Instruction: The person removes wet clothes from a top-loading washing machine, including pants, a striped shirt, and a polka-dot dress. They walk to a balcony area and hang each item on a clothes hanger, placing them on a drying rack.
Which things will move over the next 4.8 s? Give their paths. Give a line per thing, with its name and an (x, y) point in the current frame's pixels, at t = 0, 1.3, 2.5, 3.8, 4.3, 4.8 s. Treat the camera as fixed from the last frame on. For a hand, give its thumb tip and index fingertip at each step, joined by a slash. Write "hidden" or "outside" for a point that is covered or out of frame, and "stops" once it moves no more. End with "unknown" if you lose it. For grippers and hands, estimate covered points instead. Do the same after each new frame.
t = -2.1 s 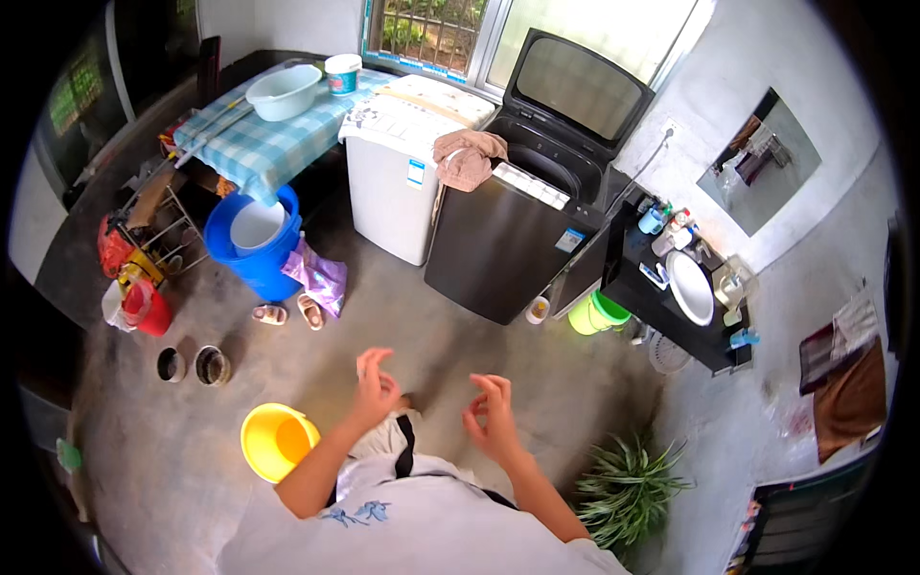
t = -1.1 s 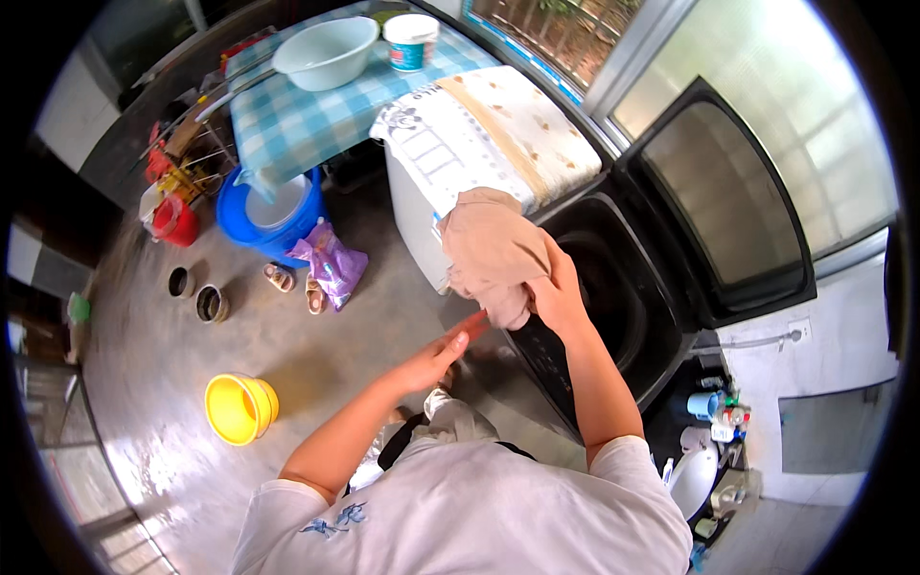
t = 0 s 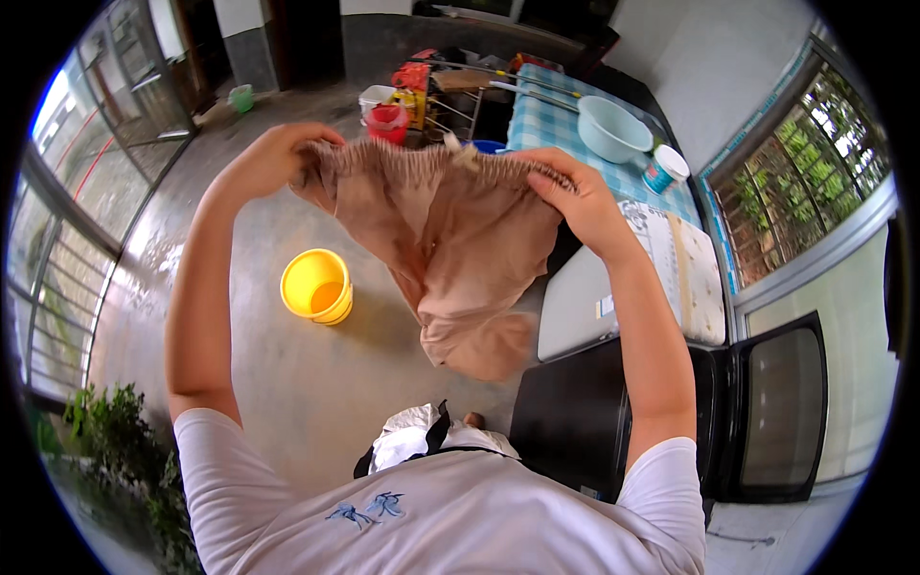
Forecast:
tan pants: (443, 237) (528, 287) (596, 340) (656, 335) (459, 356) (455, 372)
mauve-gray pants: hidden hidden (642, 415) (756, 411) (716, 317) (684, 296)
navy garment with blue pattern: hidden hidden hidden (730, 437) (696, 404) (646, 386)
left hand: (310, 170)/(337, 150) (512, 254)/(506, 255) (658, 425)/(669, 425) (739, 367)/(741, 366) (696, 313)/(689, 260) (660, 257)/(657, 245)
right hand: (533, 178)/(514, 161) (575, 287)/(593, 254) (621, 451)/(626, 447) (777, 462)/(785, 438) (774, 306)/(783, 283) (696, 328)/(707, 316)

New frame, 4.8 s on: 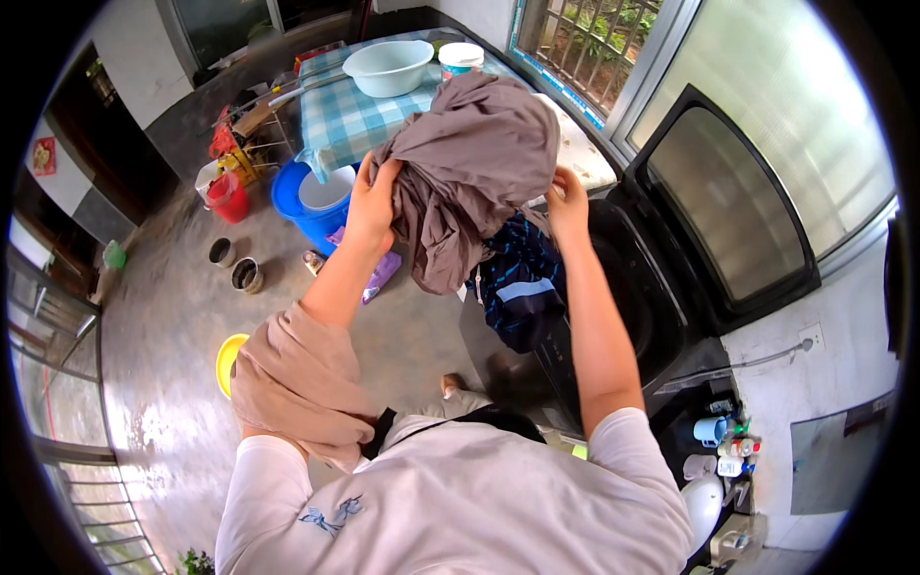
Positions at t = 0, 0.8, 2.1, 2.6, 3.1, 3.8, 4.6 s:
tan pants: (299, 385) (312, 375) outside (124, 544) hidden hidden hidden
mauve-gray pants: (463, 170) (338, 223) (125, 477) (99, 493) hidden hidden hidden
navy garment with blue pattern: (517, 280) (639, 227) hidden hidden hidden hidden hidden
left hand: (393, 157)/(396, 146) (244, 202)/(269, 191) (118, 470)/(98, 466) (85, 503)/(83, 499) unknown
right hand: (531, 188)/(540, 168) (746, 239)/(744, 235) (101, 461)/(90, 455) (97, 471)/(89, 468) unknown

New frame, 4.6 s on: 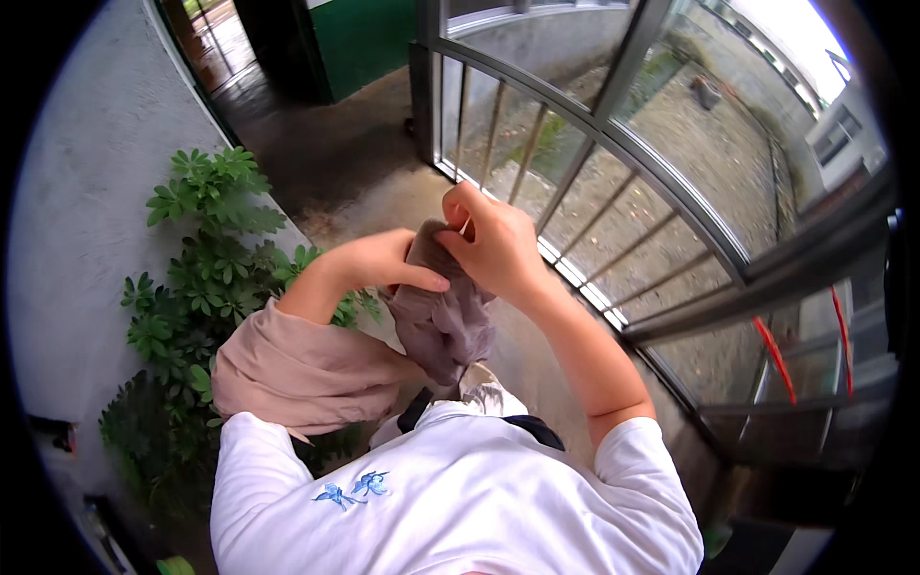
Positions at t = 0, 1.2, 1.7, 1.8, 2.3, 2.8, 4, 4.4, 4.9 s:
tan pants: (302, 374) (296, 61) (284, 32) (285, 24) (318, 14) outside outside outside outside
mauve-gray pants: (443, 309) (346, 31) (332, 16) (332, 12) (358, 1) outside outside outside outside
left hand: (443, 290)/(444, 273) (345, 26)/(345, 22) (332, 9)/(336, 4) (338, 2)/outside outside outside outside outside outside
right hand: (447, 234)/(454, 210) (364, 24)/(365, 19) (347, 17)/(350, 12) (353, 11)/(354, 7) outside outside outside outside outside

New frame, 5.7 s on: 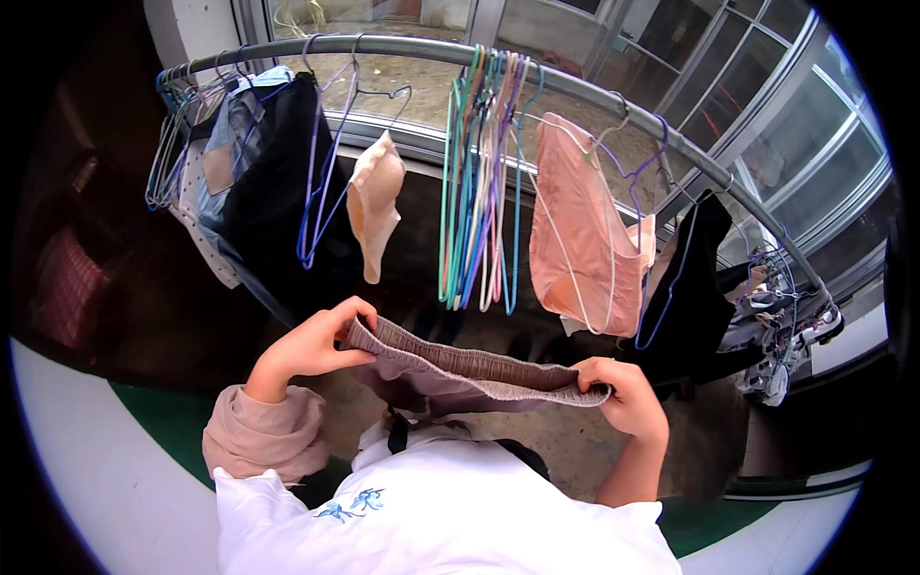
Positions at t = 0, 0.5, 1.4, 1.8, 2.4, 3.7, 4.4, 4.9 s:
tan pants: (266, 431) (275, 394) (283, 384) (295, 391) (264, 399) (275, 391) (329, 333) (289, 339)
mauve-gray pants: (467, 377) (438, 378) (430, 362) (444, 362) (455, 371) (588, 369) (514, 250) (542, 255)
white hanger: (578, 244) (578, 244) (623, 359) (540, 332) (520, 375) (617, 238) (564, 146) (627, 168)
light blue hanger: (516, 208) (516, 208) (516, 208) (516, 208) (516, 208) (516, 208) (522, 205) (415, 181)
bunch of colorful hangers: (477, 187) (477, 187) (477, 187) (477, 187) (477, 187) (477, 187) (492, 183) (397, 171)
left hand: (377, 359)/(375, 329) (420, 364)/(433, 336) (421, 325)/(422, 319) (408, 317)/(415, 306) (375, 319)/(385, 311) (440, 372)/(451, 375) (523, 171)/(526, 170) (434, 141)/(435, 144)
right hand: (599, 394)/(585, 383) (628, 277)/(633, 258) (644, 410)/(630, 419) (584, 387)/(562, 402) (562, 392)/(582, 411) (665, 215)/(649, 219) (556, 146)/(557, 146) (627, 172)/(621, 164)

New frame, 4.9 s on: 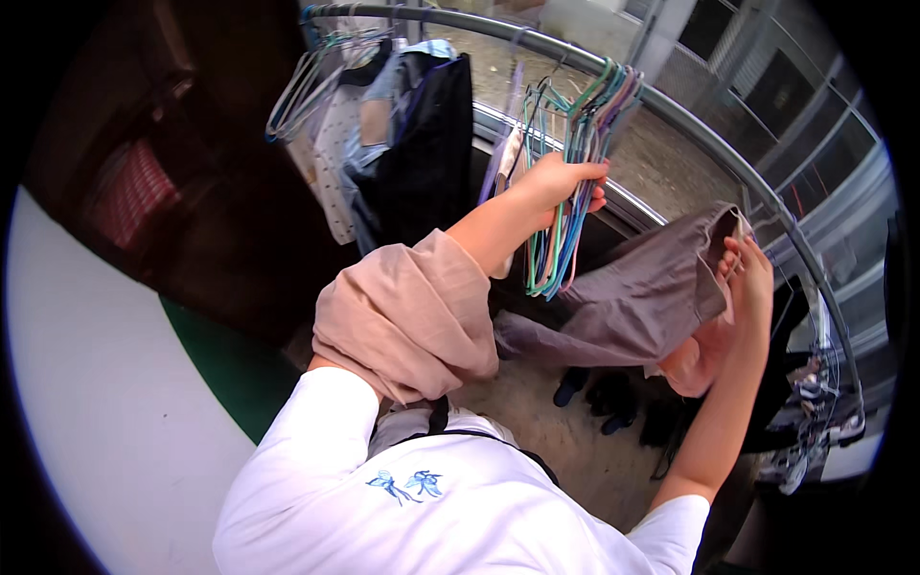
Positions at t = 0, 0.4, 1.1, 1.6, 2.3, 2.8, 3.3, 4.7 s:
tan pants: (408, 316) (381, 338) (506, 321) (521, 382) (478, 386) (478, 369) (486, 328) (541, 358)
mauve-gray pants: (647, 295) (679, 290) stops
light blue hanger: (586, 201) hidden hidden (594, 199) (581, 188) (668, 223) (628, 282) (619, 364)
bunch of colorful hangers: (572, 187) (593, 167) (560, 170) stops
left hand: (606, 169)/(601, 171) (605, 219)/(578, 146) (347, 212)/(454, 238) (453, 371)/(480, 341) (484, 354)/(498, 351) (490, 383)/(508, 363) (507, 300)/(527, 271) (494, 275)/(508, 259)
right hand: (741, 241)/(736, 233) (306, 280)/(370, 271) (662, 330)/(656, 281) (631, 377)/(608, 364) (589, 149)/(589, 153) (654, 166)/(654, 169) (664, 262)/(662, 248) (664, 413)/(659, 403)

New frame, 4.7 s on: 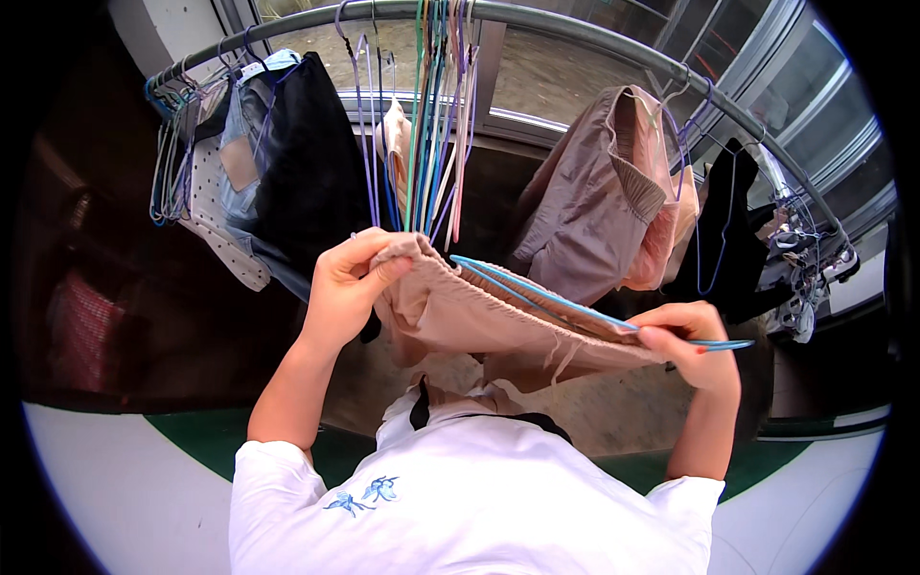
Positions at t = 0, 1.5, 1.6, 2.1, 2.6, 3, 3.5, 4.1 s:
tan pants: (496, 323) (575, 308) (565, 273) (543, 200) (605, 232) hidden hidden hidden
light blue hanger: (575, 306) (623, 226) (612, 154) (573, 116) hidden hidden hidden hidden
left hand: (408, 264)/(416, 242) (514, 285)/(503, 261) (510, 306)/(497, 279) (522, 379)/(523, 363) (688, 420)/(710, 409) (767, 403)/(781, 386) (811, 410)/(822, 396) (819, 313)/(823, 303)
right hand: (646, 335)/(637, 326) (658, 211)/(635, 177) (646, 121)/(632, 108) (591, 137)/(594, 117) (723, 429)/(748, 424) (759, 425)/(766, 426) (802, 419)/(809, 420) (826, 342)/(831, 344)

